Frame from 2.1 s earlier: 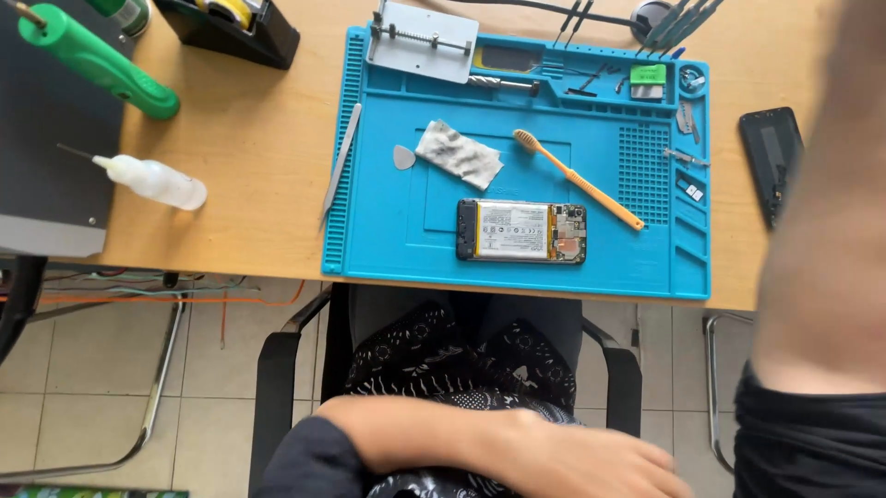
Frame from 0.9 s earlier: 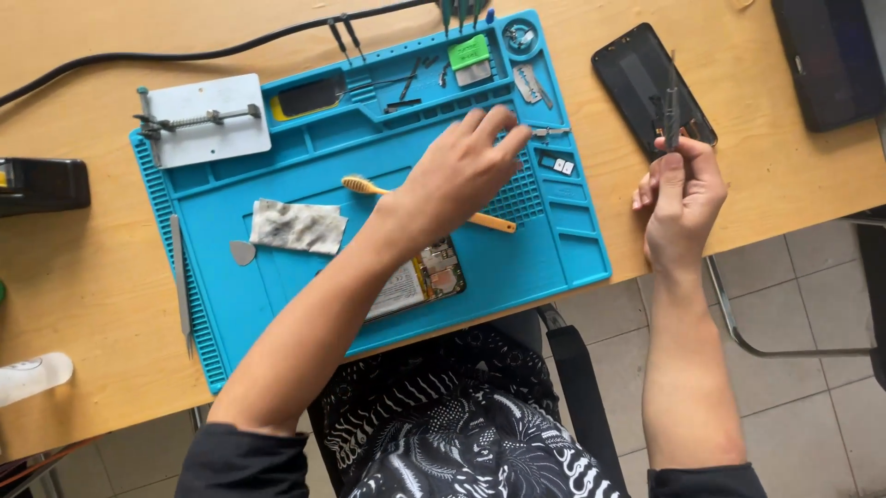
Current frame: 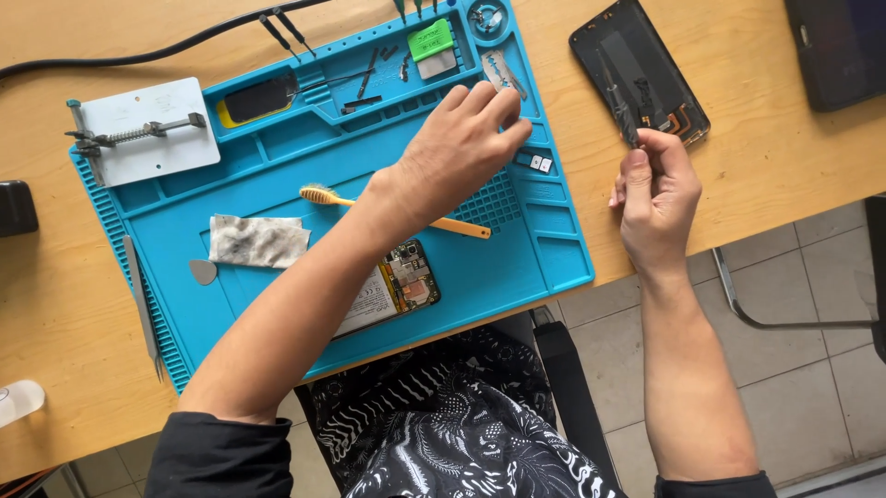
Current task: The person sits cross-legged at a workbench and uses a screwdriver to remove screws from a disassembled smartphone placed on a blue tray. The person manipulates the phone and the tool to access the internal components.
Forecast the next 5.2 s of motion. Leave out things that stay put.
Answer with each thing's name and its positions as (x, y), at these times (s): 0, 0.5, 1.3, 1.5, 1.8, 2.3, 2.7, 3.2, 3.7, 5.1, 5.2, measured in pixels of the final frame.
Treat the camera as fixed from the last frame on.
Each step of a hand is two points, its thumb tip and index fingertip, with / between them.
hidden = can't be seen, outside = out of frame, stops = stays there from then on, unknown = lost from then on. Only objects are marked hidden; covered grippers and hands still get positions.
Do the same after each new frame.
precision screwdriver: (624, 118) (627, 114) (597, 251) (540, 265) (514, 275) (462, 305) (491, 314) (522, 282) (546, 264) (453, 339) (463, 336)
opened smartphone with exposed battery: (378, 292) (378, 292) (378, 292) (378, 292) (378, 292) (359, 298) (318, 324) (341, 311) (347, 304) (348, 300) (353, 297)
left hand: (494, 122)/(510, 130) (514, 124)/(521, 128) (323, 233)/(322, 235) (327, 229)/(322, 231) (272, 262)/(270, 268) (290, 340)/(288, 347) (307, 373)/(304, 376) (301, 353)/(298, 354) (319, 351)/(315, 353) (379, 338)/(370, 344) (380, 331)/(374, 337)
right hand: (635, 150)/(632, 144) (641, 147)/(636, 140) (632, 253)/(633, 250) (557, 252)/(549, 243) (512, 256)/(544, 252) (463, 293)/(474, 311) (476, 305)/(550, 309) (495, 287)/(509, 245) (533, 243)/(546, 263) (436, 336)/(413, 297) (443, 337)/(425, 303)

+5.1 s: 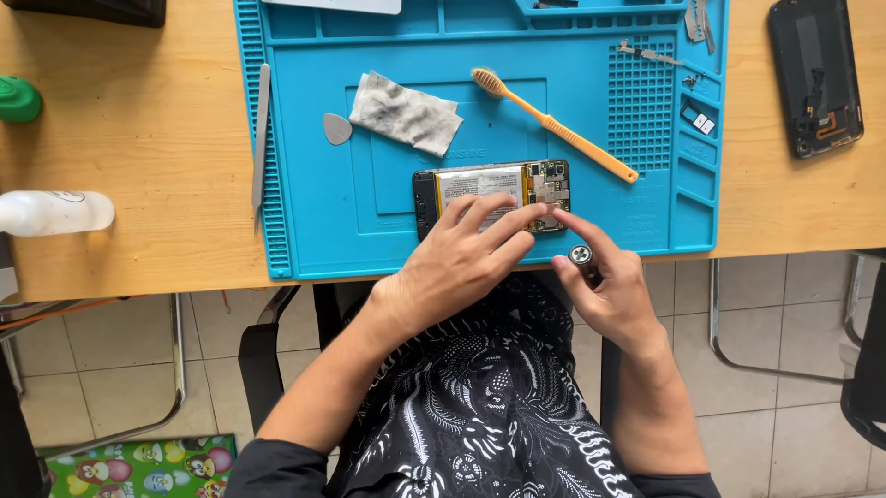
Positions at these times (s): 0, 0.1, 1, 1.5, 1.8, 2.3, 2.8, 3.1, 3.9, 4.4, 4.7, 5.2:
precision screwdriver: (586, 264) (593, 265) (700, 233) (686, 237) (690, 224) (748, 246) (638, 287) (633, 279) (627, 269) (651, 243) (681, 197) (494, 166)
left hand: (525, 240)/(519, 242) (522, 236)/(521, 238) (429, 269)/(425, 269) (432, 262)/(428, 260) (431, 263)/(427, 261) (424, 271)/(423, 268) (471, 313)/(475, 305) (472, 301)/(476, 295) (483, 293)/(491, 287) (477, 283)/(442, 209) (412, 269)/(425, 222) (399, 280)/(423, 225)
right hand: (561, 259)/(556, 213) (566, 263)/(561, 224) (684, 221)/(795, 223) (650, 231)/(742, 235) (659, 213)/(787, 213) (692, 233)/(719, 227) (566, 284)/(783, 253) (573, 277)/(791, 270) (573, 265)/(743, 264) (601, 231)/(766, 241) (639, 195)/(793, 206) (463, 174)/(561, 136)

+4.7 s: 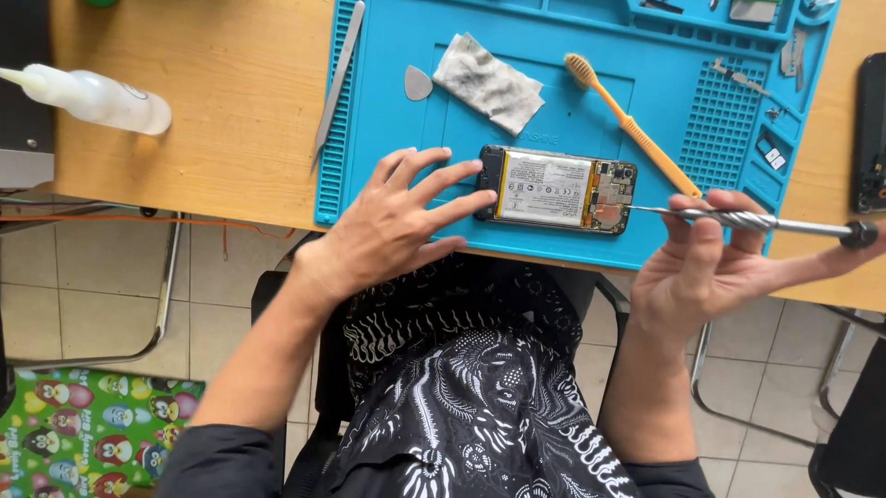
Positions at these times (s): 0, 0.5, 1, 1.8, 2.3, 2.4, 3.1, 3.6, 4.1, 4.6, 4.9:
precision screwdriver: (755, 221) (584, 150) (541, 157) (496, 140) (675, 149) (717, 153) (781, 194) (783, 196) (794, 204) (787, 197) (785, 198)
opened smartphone with exposed battery: (555, 190) (556, 185) (554, 184) (554, 185) (557, 188) (557, 189) (560, 191) (560, 191) (589, 197) (538, 173) (532, 164)
left hand: (461, 242)/(491, 196) (444, 251)/(486, 198) (445, 248)/(482, 195) (448, 255)/(484, 196) (454, 244)/(488, 197) (458, 244)/(490, 196) (569, 99)/(566, 103) (549, 102)/(545, 109) (588, 206)/(600, 167) (512, 186)/(465, 154) (512, 178)/(467, 133)
right hand: (715, 210)/(867, 250) (541, 155)/(674, 128) (507, 165)/(581, 140) (488, 167)/(520, 112) (653, 140)/(809, 140) (696, 159)/(853, 163) (776, 184)/(885, 200) (785, 185)/(879, 210) (792, 193)/outside (788, 186)/outside (784, 187)/outside

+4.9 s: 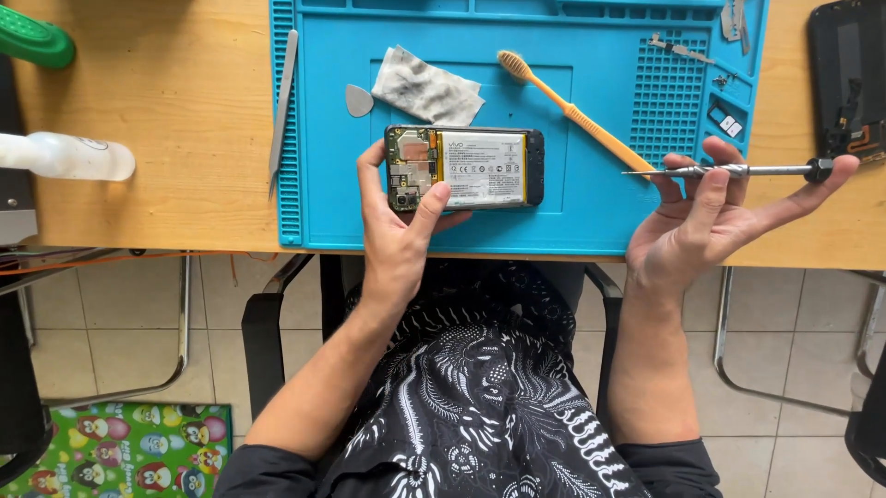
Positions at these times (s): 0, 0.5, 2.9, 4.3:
precision screwdriver: (731, 170) (700, 174) (406, 233) (672, 209)
opened smartphone with exposed battery: (464, 169) (471, 176) (472, 170) (480, 188)
left hand: (443, 185)/(401, 146) (443, 199)/(377, 188) (420, 233)/(425, 236) (448, 203)/(434, 142)
right hand: (726, 160)/(840, 172) (689, 165)/(811, 165) unknown

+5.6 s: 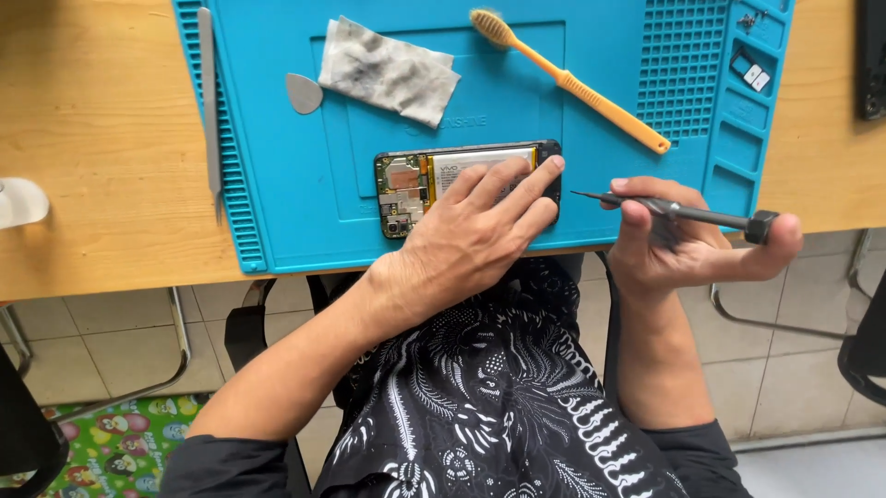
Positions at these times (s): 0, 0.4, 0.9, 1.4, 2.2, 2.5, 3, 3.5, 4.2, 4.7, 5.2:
precision screwdriver: (674, 210) (652, 214) (640, 218) (630, 183) (666, 74) (596, 73) outside (635, 237) (609, 88) outside outside
opened smartphone with exposed battery: (468, 187) (470, 184) (468, 183) (461, 190) (466, 195) (466, 195) (466, 195) (467, 192) (433, 38) (462, 28) (439, 45)
stained white cloth: (389, 72) (389, 72) (389, 72) (389, 72) (413, 79) outside (257, 5) stops
orange toothbrush: (569, 83) (569, 83) (569, 83) (569, 83) (569, 83) (560, 66) outside outside stops
left hand: (530, 215)/(538, 213) (530, 209)/(536, 214) (526, 209)/(538, 210) (532, 200)/(523, 199) (414, 98)/(408, 70) (308, 17)/outside outside/(400, 2) (344, 263)/(356, 265) (337, 100)/(349, 108) (444, 10)/outside (513, 105)/(492, 91)
right hand: (641, 203)/(770, 222) (613, 210)/(728, 224) (602, 215)/(706, 233) (595, 199)/(706, 155) (650, 99)/(643, 68) (590, 84)/(612, 77) outside (604, 262)/(633, 261) (582, 104)/(606, 84) outside outside

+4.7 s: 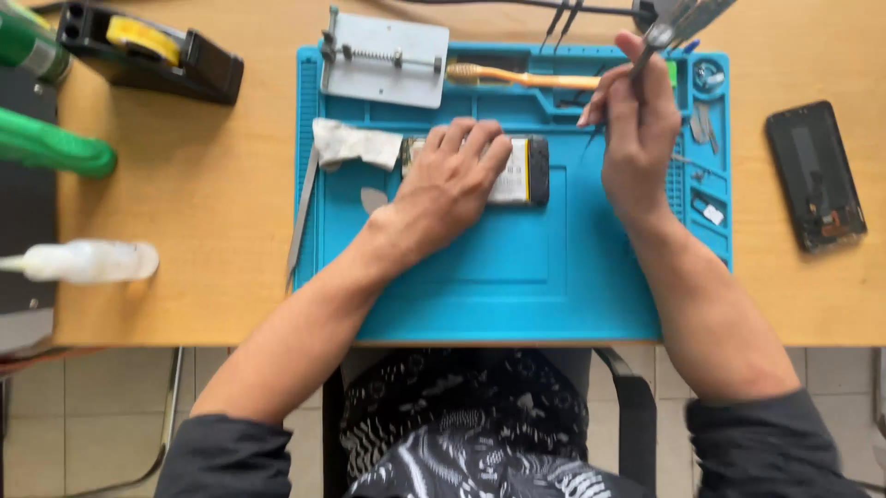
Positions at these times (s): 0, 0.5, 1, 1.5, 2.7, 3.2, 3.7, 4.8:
precision screwdriver: (630, 80) (606, 116) (587, 133) (579, 138) (589, 137) (593, 134) (590, 133) (589, 142)
opened smartphone with exposed battery: (491, 172) (474, 181) stops
left hand: (483, 161)/(499, 152) (529, 224)/(514, 214) (514, 215)/(511, 220) (526, 175)/(536, 153) (532, 197)/(533, 146) (532, 213)/(534, 140) (532, 201)/(539, 141) (538, 203)/(537, 145)
right hand: (619, 78)/(629, 40) (590, 134)/(646, 76) (568, 153)/(617, 105) (564, 162)/(600, 119) (574, 157)/(626, 93) (583, 159)/(625, 112) (582, 155)/(623, 106) (571, 163)/(621, 115)

